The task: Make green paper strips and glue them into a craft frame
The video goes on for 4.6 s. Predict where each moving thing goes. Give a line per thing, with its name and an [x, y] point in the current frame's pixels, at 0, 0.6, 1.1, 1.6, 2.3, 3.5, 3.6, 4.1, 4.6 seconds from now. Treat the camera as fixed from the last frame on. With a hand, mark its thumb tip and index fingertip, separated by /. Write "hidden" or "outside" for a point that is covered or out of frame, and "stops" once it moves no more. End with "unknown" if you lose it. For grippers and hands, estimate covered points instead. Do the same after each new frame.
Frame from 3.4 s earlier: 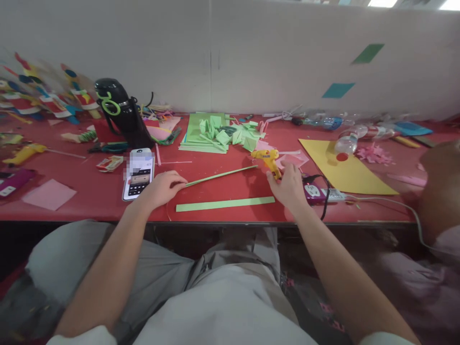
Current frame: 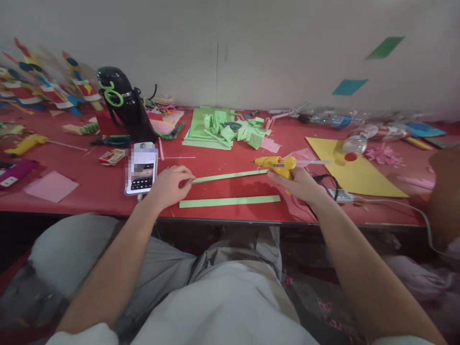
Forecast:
yellow hot glue gun: [279, 166] [279, 146] [289, 144] [272, 154] [283, 157] stops
light green paper strip: [229, 175] [232, 175] [233, 177] stops
light green paper strip: [230, 201] [230, 201] [230, 201] [230, 201] [231, 198] [221, 166] [222, 166] [227, 157] [223, 167]
left hand: [189, 182]/[196, 181] [192, 179]/[195, 180] [191, 176]/[191, 178] [198, 186]/[204, 184] [205, 196]/[204, 199] [227, 159]/[223, 158] [227, 158]/[223, 157] [235, 170]/[228, 161] [230, 166]/[224, 161]
right hand: [268, 174]/[271, 175] [266, 153]/[275, 157] [274, 150]/[280, 154] [261, 164]/[272, 163] [277, 166]/[287, 157] [228, 193]/[220, 181] [229, 193]/[221, 185] [225, 182]/[230, 186] [230, 178]/[222, 177]

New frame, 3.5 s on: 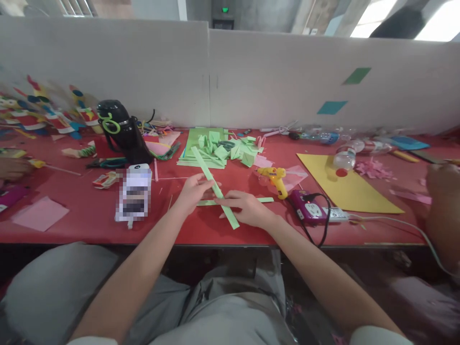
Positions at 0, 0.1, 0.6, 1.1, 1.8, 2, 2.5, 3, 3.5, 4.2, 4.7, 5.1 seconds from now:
light green paper strip: [215, 187] [215, 186] [219, 178] [216, 188] [214, 176] [209, 173] [216, 175] [213, 173] [205, 176] [210, 176] [209, 178] [208, 179]
left hand: [219, 181]/[215, 179] [219, 180]/[215, 178] [227, 192]/[221, 182] [222, 188]/[216, 182] [224, 193]/[219, 186] [221, 185]/[219, 183] [228, 194]/[224, 189] [220, 182]/[218, 178] [209, 173]/[208, 174] [224, 188]/[218, 177] [217, 181]/[209, 174] [224, 189]/[217, 180]
right hand: [221, 216]/[213, 203] [221, 216]/[214, 207] [217, 206]/[223, 208] [222, 200]/[214, 199] [218, 205]/[216, 206] [218, 198]/[221, 204] [221, 191]/[228, 201] [221, 192]/[229, 201] [222, 190]/[226, 199] [221, 193]/[227, 199] [219, 203]/[222, 193] [222, 198]/[220, 192]

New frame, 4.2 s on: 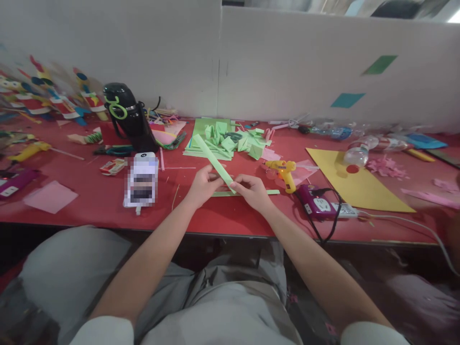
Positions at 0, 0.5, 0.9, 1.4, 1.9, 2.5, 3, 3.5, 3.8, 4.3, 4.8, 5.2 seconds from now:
light green paper strip: [218, 167] [216, 168] [215, 170] [220, 167] [220, 168] [223, 167] [232, 174] [251, 164] [251, 165] [251, 165] [235, 178] [231, 175]
left hand: [233, 178]/[225, 167] [225, 171]/[217, 164] [232, 180]/[224, 171] [235, 193]/[227, 176] [239, 193]/[230, 179] [240, 194]/[238, 185] [243, 202]/[239, 200] [238, 182]/[237, 183] [237, 180]/[234, 182] [238, 188]/[238, 181] [235, 183]/[232, 182] [234, 182]/[229, 179]
right hand: [229, 183]/[235, 190] [227, 193]/[229, 184] [230, 188]/[228, 183] [227, 194]/[233, 195] [231, 182]/[236, 188] [230, 183]/[229, 180] [235, 178]/[235, 182] [247, 169]/[248, 175] [249, 167]/[250, 175] [247, 169]/[249, 174] [231, 188]/[237, 190] [232, 184]/[233, 184]

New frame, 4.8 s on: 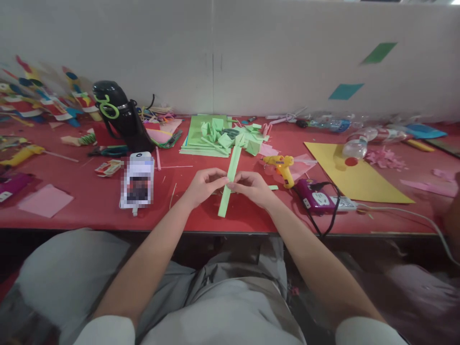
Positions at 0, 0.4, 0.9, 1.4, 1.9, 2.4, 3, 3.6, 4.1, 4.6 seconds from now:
light green paper strip: [231, 175] [227, 172] [222, 169] [225, 173] [218, 169] [218, 168] [221, 170] [243, 188] [240, 190] [228, 169]
left hand: [231, 180]/[229, 179] [231, 179]/[225, 177] [224, 170]/[219, 172] [226, 174]/[225, 168] [224, 171]/[221, 169] [225, 172]/[223, 170] [230, 179]/[228, 176] [231, 181]/[238, 179] [232, 183]/[228, 179] [219, 170]/[214, 165]
right hand: [228, 186]/[234, 187] [228, 182]/[230, 182] [226, 182]/[226, 187] [228, 181]/[231, 188] [227, 180]/[229, 186] [228, 179]/[231, 187] [228, 179]/[230, 189] [230, 179]/[236, 189] [225, 188]/[231, 185] [235, 175]/[236, 164]

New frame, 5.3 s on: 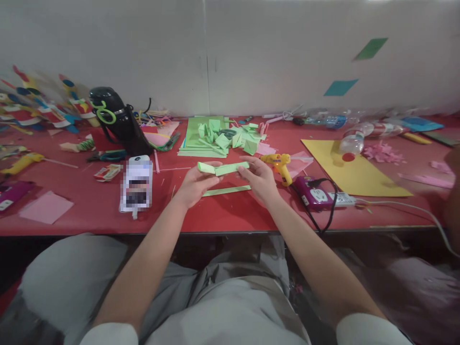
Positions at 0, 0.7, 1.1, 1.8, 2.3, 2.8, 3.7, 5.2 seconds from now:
light green paper strip: [223, 170] [213, 170] [208, 168] [208, 172] [207, 171] [206, 171] [209, 177] [219, 184]
left hand: [220, 177]/[220, 166] [219, 170]/[215, 167] [214, 168]/[211, 164] [214, 172]/[212, 169] [215, 170]/[212, 167] [213, 169]/[210, 167] [210, 177]/[205, 172] [210, 178]/[205, 175]
right hand: [238, 168]/[239, 159] [230, 175]/[235, 172] [228, 181]/[235, 177] [223, 183]/[239, 186] [234, 176]/[238, 170] [237, 174]/[238, 176] [223, 202]/[227, 209] [232, 189]/[231, 192]

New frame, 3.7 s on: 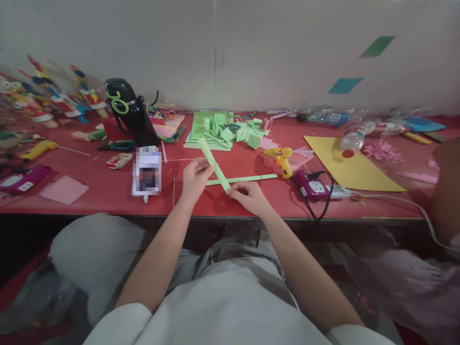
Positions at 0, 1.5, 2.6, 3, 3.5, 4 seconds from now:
light green paper strip: [215, 166] [224, 173] [229, 168] [227, 171] [224, 170] [211, 177]
left hand: [216, 166]/[210, 162] [216, 167]/[211, 165] [221, 173]/[217, 165] [219, 167]/[218, 166] [221, 168]/[219, 166] [213, 165]/[209, 164]
right hand: [227, 189]/[231, 197] [236, 178]/[234, 181] [243, 175]/[242, 175] [236, 180]/[241, 179] [245, 172]/[246, 174] [225, 195]/[225, 191]

